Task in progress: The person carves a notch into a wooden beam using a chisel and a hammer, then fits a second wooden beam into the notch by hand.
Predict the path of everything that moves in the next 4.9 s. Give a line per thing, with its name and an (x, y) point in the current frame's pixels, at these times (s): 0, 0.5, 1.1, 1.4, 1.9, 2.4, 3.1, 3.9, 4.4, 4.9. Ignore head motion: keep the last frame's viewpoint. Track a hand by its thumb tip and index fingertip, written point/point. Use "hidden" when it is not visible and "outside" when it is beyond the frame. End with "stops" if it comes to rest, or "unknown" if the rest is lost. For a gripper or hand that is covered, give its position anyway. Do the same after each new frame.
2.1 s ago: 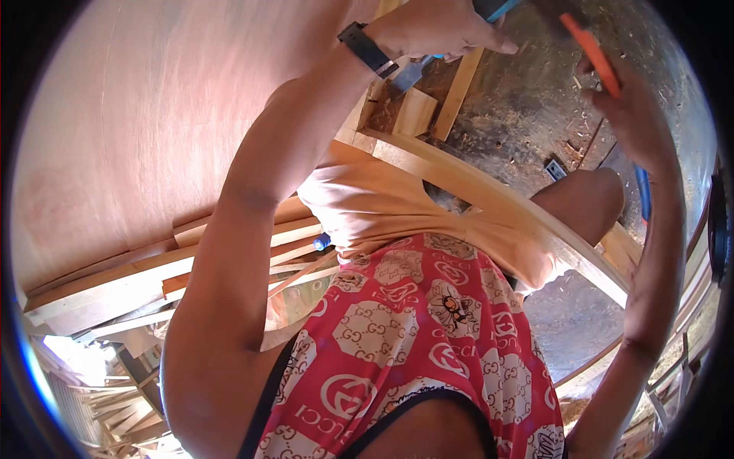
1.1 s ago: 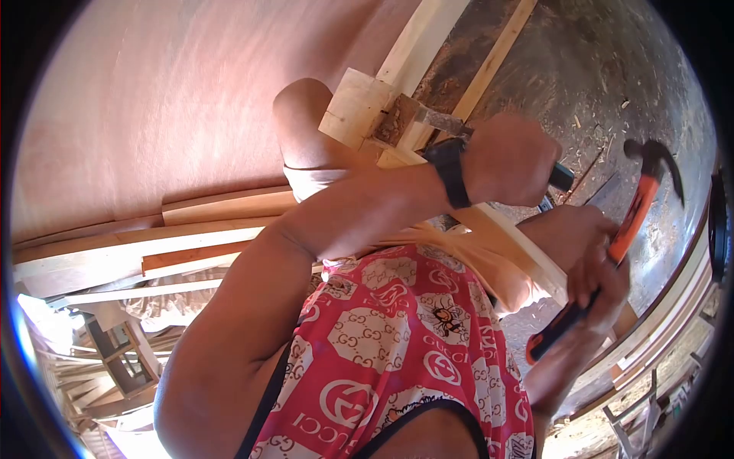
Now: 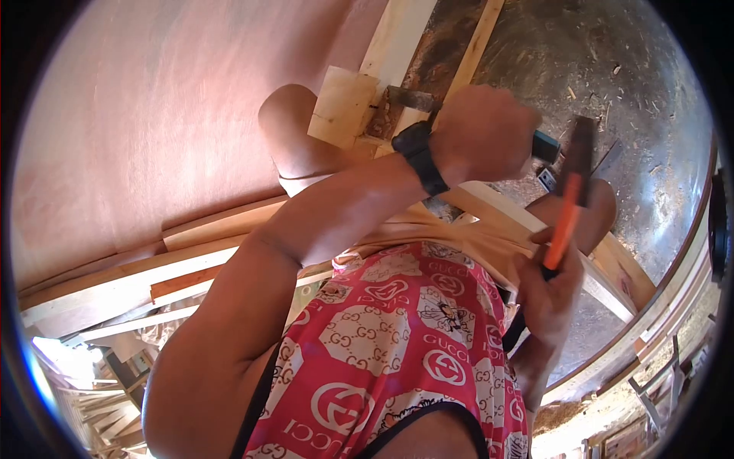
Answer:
chisel with blue and black handle: (470, 119) (466, 117) (362, 62) (322, 77) (316, 73) (324, 84) (431, 6) (402, 39) (402, 31) (389, 41)
claw hammer with orange and blue handle: (557, 250) (577, 248) (631, 246) (633, 173) (450, 28) (433, 25) (622, 52) (618, 75) (625, 90) (618, 72)
left hand: (518, 149)/(515, 134) (515, 139)/(510, 131) (414, 21)/(383, 21) (348, 50)/(337, 52) (334, 54)/(335, 38) (354, 47)/(355, 52) outside outside outside outside
right hand: (528, 251)/(540, 235) (532, 254)/(545, 236) (589, 240)/(604, 213) (590, 148)/(600, 120) (442, 1)/outside (492, 36)/(468, 10) (568, 37)/(571, 14) (574, 71)/(577, 51) (580, 80)/(584, 60) (572, 60)/(575, 41)

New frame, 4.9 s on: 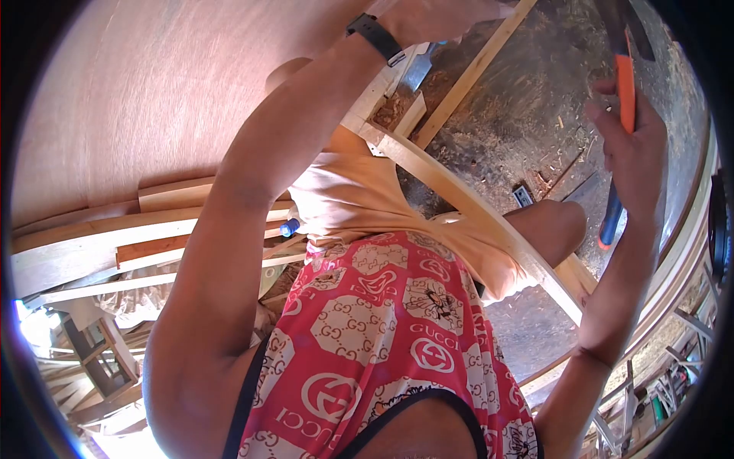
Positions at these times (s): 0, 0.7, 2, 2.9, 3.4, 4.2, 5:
chisel with blue and black handle: (436, 41) (448, 52) (442, 49) (441, 51) (444, 52) (398, 43) (452, 48)
claw hammer with orange and blue handle: (627, 120) (624, 71) (577, 61) (630, 48) (571, 65) (611, 129) (605, 139)
left hand: (513, 7)/(484, 4) (503, 25)/(484, 10) (489, 16)/(467, 4) (487, 22)/(466, 10) (483, 28)/(466, 13) outside outside
right hand: (592, 102)/(597, 87) (588, 58)/(587, 46) (577, 30)/(578, 21) (599, 32)/(596, 25) (564, 57)/(561, 42) (581, 121)/(583, 106) (577, 134)/(579, 112)

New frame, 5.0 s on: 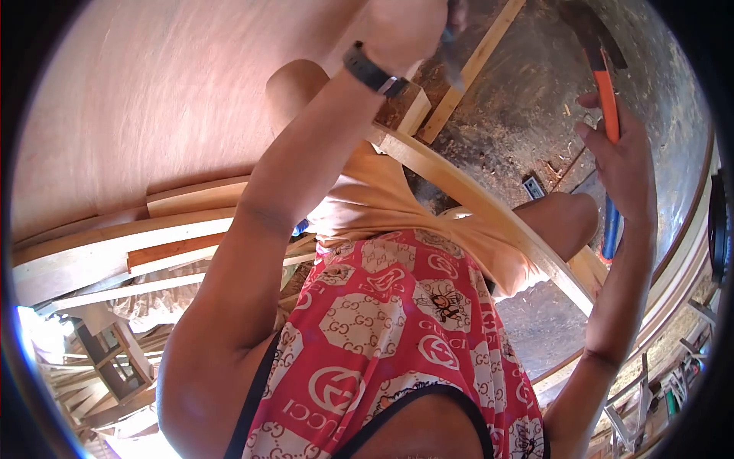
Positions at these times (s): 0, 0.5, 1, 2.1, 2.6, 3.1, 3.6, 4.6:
chisel with blue and black handle: (447, 39) (419, 55) (447, 43) (449, 45) (433, 50) (436, 50) (433, 49) (430, 48)
claw hammer with orange and blue handle: (612, 129) (613, 123) (661, 71) (613, 79) (621, 129) (628, 128) (656, 64) (584, 54)
left hand: outside (505, 3)/(485, 11) (507, 22)/(484, 12) (512, 28)/(489, 16) outside/(500, 7) (525, 17)/(481, 16) (504, 0)/(477, 1) outside

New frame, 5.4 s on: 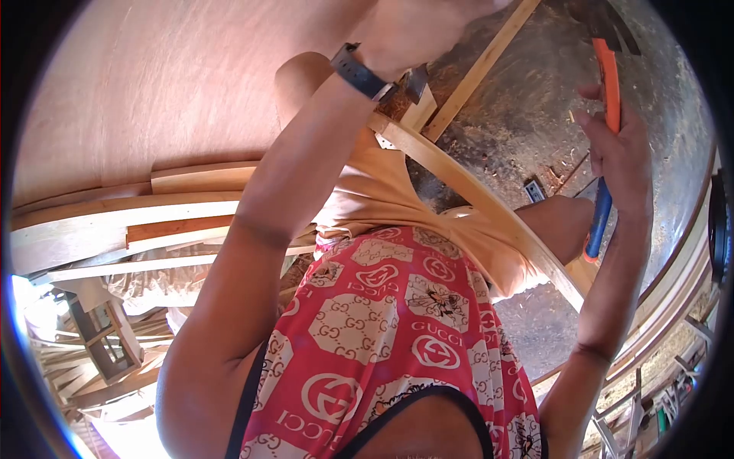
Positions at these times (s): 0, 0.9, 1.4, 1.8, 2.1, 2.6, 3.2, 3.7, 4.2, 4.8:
chisel with blue and black handle: (427, 55) (458, 50) (455, 47) (454, 45) (456, 47) (453, 48) (368, 54) (448, 51) (460, 47) (443, 44)
claw hammer with orange and blue handle: (612, 120) (611, 71) (634, 69) (618, 45) (591, 70) (620, 43) (616, 93) (611, 135) (654, 70) (579, 93)
left hand: outside/(483, 4) (524, 22)/(501, 19) (499, 14)/(480, 15) (497, 17)/(478, 14) (492, 25)/(477, 19) (495, 21)/(481, 16) (416, 18)/(399, 33) (526, 20)/(486, 18) (522, 29)/(494, 25) (518, 22)/(491, 13)
right hand: (581, 112)/(583, 91) (581, 64)/(577, 47) (614, 76)/(611, 56) (593, 44)/(590, 31) (566, 89)/(557, 72) (597, 48)/(585, 33) (580, 83)/(580, 70) (581, 129)/(582, 114) (619, 42)/(614, 29) (575, 82)/(575, 65)

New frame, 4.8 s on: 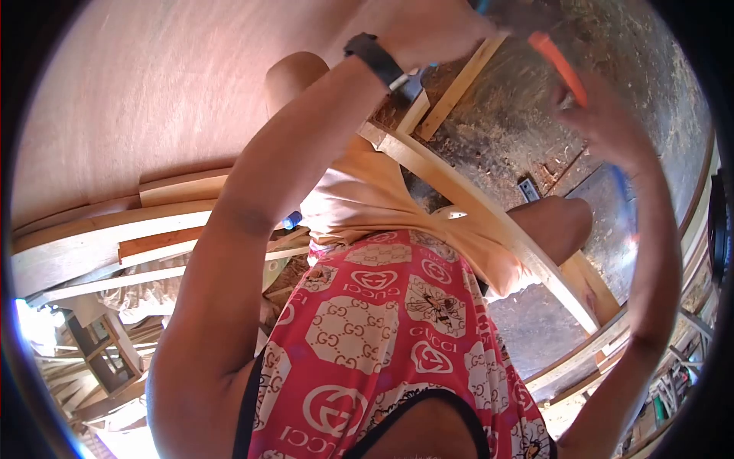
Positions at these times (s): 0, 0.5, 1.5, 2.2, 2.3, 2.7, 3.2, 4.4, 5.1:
chisel with blue and black handle: (443, 48) (451, 49) (452, 55) (462, 54) (461, 54) (463, 55) (460, 51) (402, 75) (360, 109)
claw hammer with orange and blue handle: (580, 100) (610, 70) (615, 137) (637, 111) (652, 96) (637, 66) (600, 71) (581, 175) (590, 170)
left hand: (524, 28)/(495, 16) (500, 31)/(482, 22) (535, 24)/(482, 26) (526, 42)/(491, 35) (528, 43)/(492, 36) (512, 41)/(481, 31) (502, 46)/(475, 34) outside (416, 74)/(388, 65)
right hand: (577, 89)/(577, 71) (581, 69)/(578, 52) (587, 133)/(589, 113) (603, 100)/(604, 80) (618, 77)/(616, 62) (610, 63)/(608, 56) (575, 64)/(579, 45) (567, 158)/(561, 146) (555, 175)/(560, 131)

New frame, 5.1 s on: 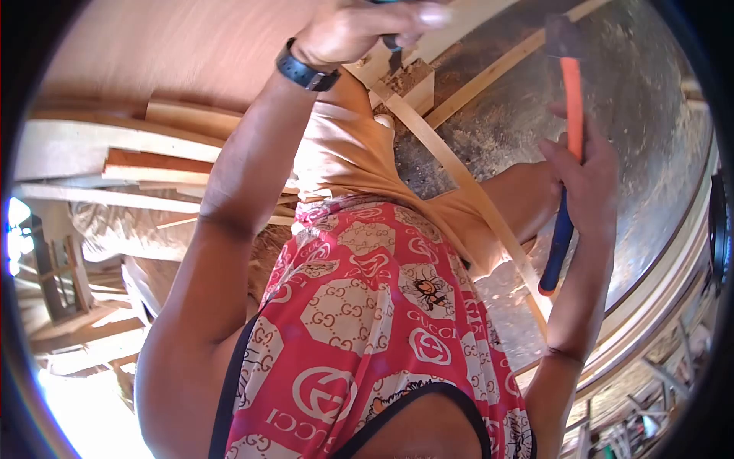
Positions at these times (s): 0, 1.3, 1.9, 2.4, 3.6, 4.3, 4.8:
chisel with blue and black handle: (392, 37) hidden (424, 8) (404, 23) (421, 27) (419, 29) hidden
claw hammer with orange and blue handle: (575, 143) (523, 57) (609, 100) (526, 54) (584, 85) (517, 61) (518, 65)
left hand: (441, 18)/(421, 14) (443, 41)/(444, 34) (486, 32)/(445, 36) (466, 49)/(440, 40) (469, 66)/(431, 55) (460, 51)/(462, 33) (460, 57)/(468, 23)
right hand: (543, 141)/(550, 111) (522, 68)/(519, 40) (564, 89)/(569, 41) (505, 49)/(507, 27) (551, 77)/(548, 48) (522, 66)/(517, 47) (531, 80)/(532, 65)

